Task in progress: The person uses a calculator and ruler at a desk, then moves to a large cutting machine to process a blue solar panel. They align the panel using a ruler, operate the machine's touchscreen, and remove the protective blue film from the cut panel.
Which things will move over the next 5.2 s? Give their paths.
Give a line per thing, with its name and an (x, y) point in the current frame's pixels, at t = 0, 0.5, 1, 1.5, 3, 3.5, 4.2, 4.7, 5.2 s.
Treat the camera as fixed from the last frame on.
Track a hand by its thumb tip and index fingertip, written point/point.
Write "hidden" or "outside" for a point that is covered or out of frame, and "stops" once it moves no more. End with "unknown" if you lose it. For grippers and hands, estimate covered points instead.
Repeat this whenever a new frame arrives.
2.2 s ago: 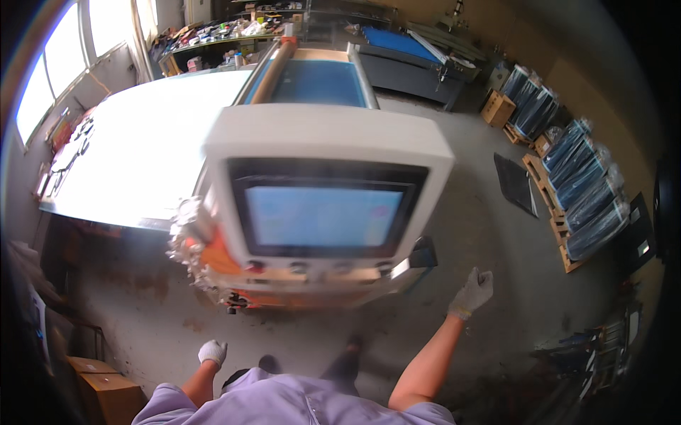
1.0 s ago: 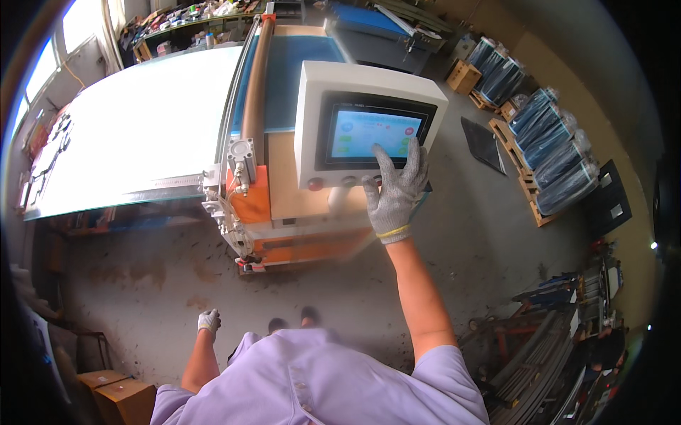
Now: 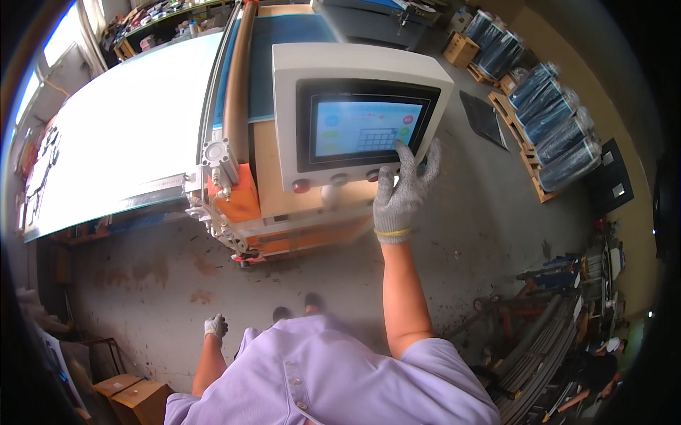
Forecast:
right hand: (380, 168)/(399, 144) (377, 163)/(394, 139) (371, 166)/(384, 144) (361, 170)/(375, 148) (376, 171)/(388, 153) (370, 171)/(383, 151) (305, 244)/(306, 235) (382, 301)/(382, 307) (329, 269)/(333, 268)

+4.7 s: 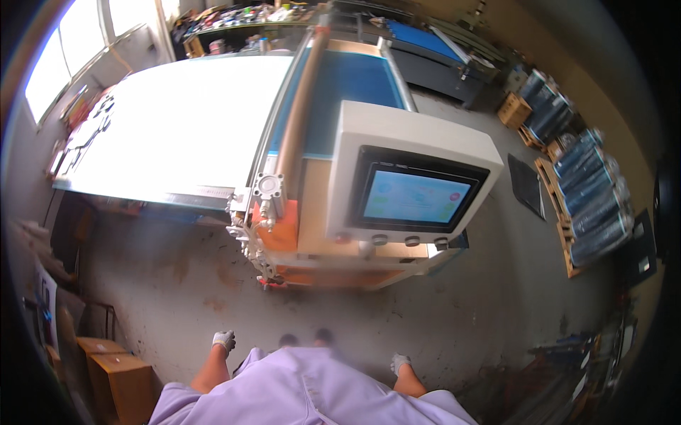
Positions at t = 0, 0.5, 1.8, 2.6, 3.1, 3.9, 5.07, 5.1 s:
left hand: (232, 330)/(234, 335) (239, 319)/(237, 325) (170, 363)/(178, 373) (142, 330)/(147, 334) (107, 273)/(111, 278) (121, 188)/(121, 175) (178, 204)/(178, 180) (179, 203)/(179, 179)
right hand: (391, 352)/(389, 358) (350, 311)/(353, 310) (252, 278)/(256, 272) (147, 193)/(149, 184) (143, 187)/(148, 179) (161, 242)/(170, 248) (209, 371)/(218, 376) (209, 373)/(219, 377)

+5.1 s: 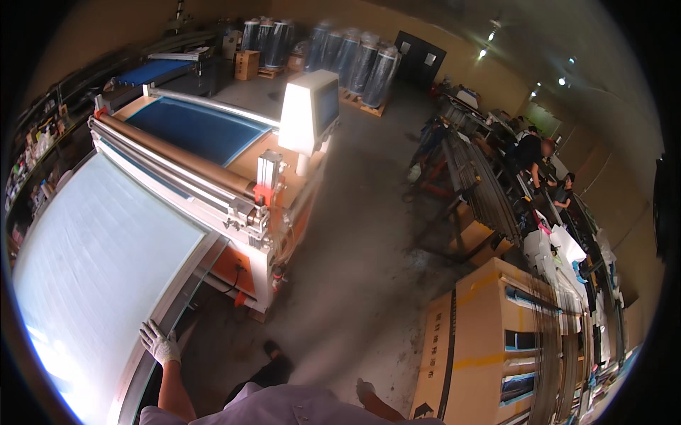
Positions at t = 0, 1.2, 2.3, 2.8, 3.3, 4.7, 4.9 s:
left hand: (170, 336)/(145, 321) (271, 375)/(264, 385) (289, 361)/(290, 365) (281, 351)/(283, 355) (285, 364)/(287, 369) (274, 361)/(278, 366) (264, 353)/(270, 358)
right hand: (352, 390)/(356, 382) (339, 278)/(342, 284) (337, 272)/(340, 275) (334, 276)/(336, 277) (333, 270)/(336, 272) (330, 123)/(331, 114) (337, 153)/(338, 152)

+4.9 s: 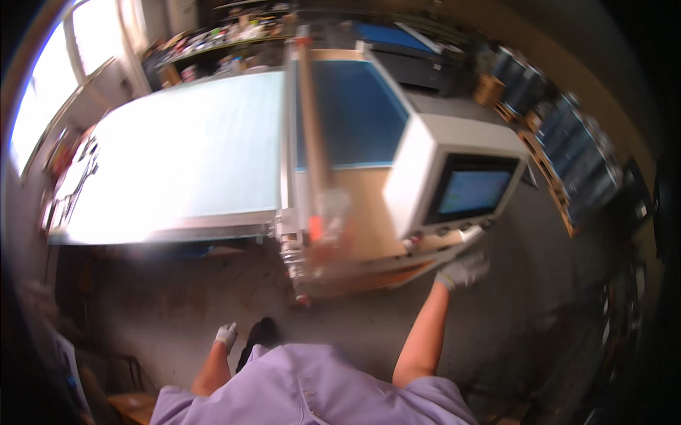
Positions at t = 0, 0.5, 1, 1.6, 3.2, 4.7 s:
long steel ruler: (208, 223) (176, 222) (155, 223) (165, 215) (143, 228) (125, 232)
left hand: (234, 323)/(236, 330) (172, 246)/(163, 236) (157, 249)/(154, 230) (139, 230)/(139, 230) (148, 230)/(146, 227) (123, 235)/(121, 232)
right hand: (472, 254)/(477, 254) (354, 342)/(351, 347) (237, 245)/(241, 239) (209, 233)/(219, 219) (221, 239)/(226, 221) (196, 243)/(200, 228)

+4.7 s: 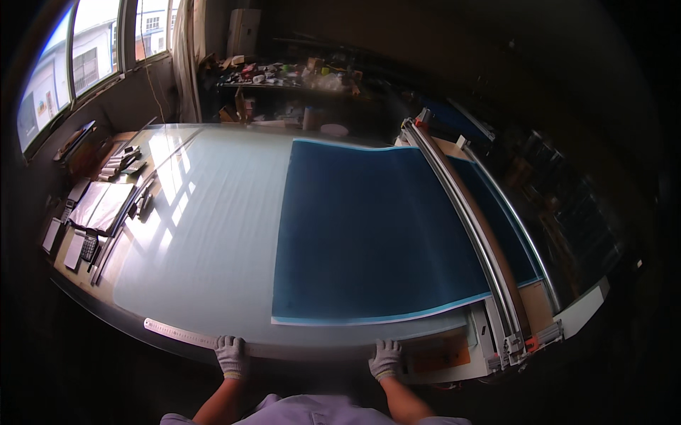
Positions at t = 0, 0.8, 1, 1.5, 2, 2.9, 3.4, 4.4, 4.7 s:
long steel ruler: (261, 350) (280, 351) (291, 352) (299, 350) (302, 352) (346, 319) (368, 306) (369, 305) (361, 305)
dark panel sheet with white edge: (372, 228) (372, 228) (372, 228) (372, 228) (372, 228) (372, 228) (377, 244) stops
blue protective film: (372, 228) (372, 228) (372, 228) (372, 228) (372, 228) (372, 228) (377, 244) stops
left hand: (244, 347)/(241, 344) (236, 343)/(235, 343) (234, 343)/(232, 342) (232, 341)/(232, 342) (234, 343)/(235, 341) (302, 324)/(311, 307) (335, 308)/(345, 292) (321, 307)/(332, 291) (326, 307)/(338, 290)
right hand: (371, 358)/(378, 341) (365, 357)/(373, 338) (362, 356)/(372, 339) (364, 356)/(373, 338) (365, 355)/(374, 337) (393, 308)/(401, 296) (442, 307)/(453, 302) stops

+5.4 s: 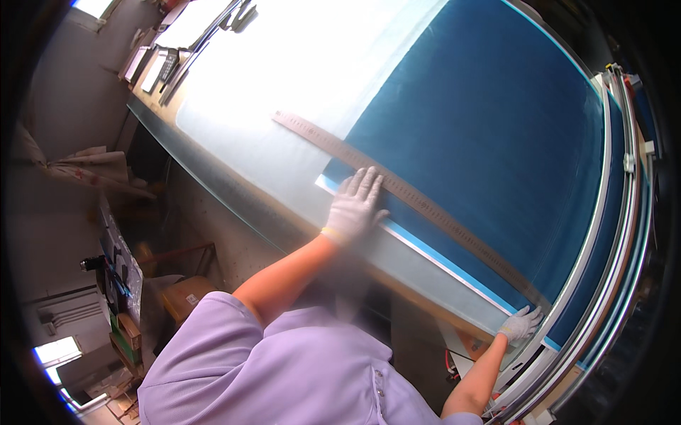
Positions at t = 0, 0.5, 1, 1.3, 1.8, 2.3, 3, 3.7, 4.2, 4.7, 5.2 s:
long steel ruler: (426, 207) (429, 205) (424, 201) (421, 199) (401, 181) (386, 230) (357, 244) stops
dark panel sheet with white edge: (490, 159) (473, 143) (454, 139) (459, 139) (451, 130) (469, 135) (482, 211) (470, 194) (416, 251) stops
blue protective film: (490, 159) (473, 143) (454, 139) (459, 139) (451, 130) (469, 135) (454, 197) (431, 194) (337, 177) (342, 115) (225, 68)
left hand: (381, 211)/(380, 175) (388, 215)/(383, 178) (392, 218)/(384, 180) (364, 194)/(365, 164) (306, 143)/(305, 124) (264, 204)/(259, 184) (313, 220)/(315, 194) (318, 225)/(324, 201) (327, 246)/(323, 197) (254, 92)/(257, 88) (203, 152)/(197, 148)
right hand: (531, 306)/(541, 305) (454, 237)/(472, 223) (456, 237)/(473, 224) (456, 237)/(472, 223) (446, 233)/(467, 230) (398, 269)/(433, 255) (501, 331)/(505, 335) (503, 326)/(503, 327) (222, 212)/(232, 211) (403, 285)/(450, 283) (407, 266)/(450, 269)

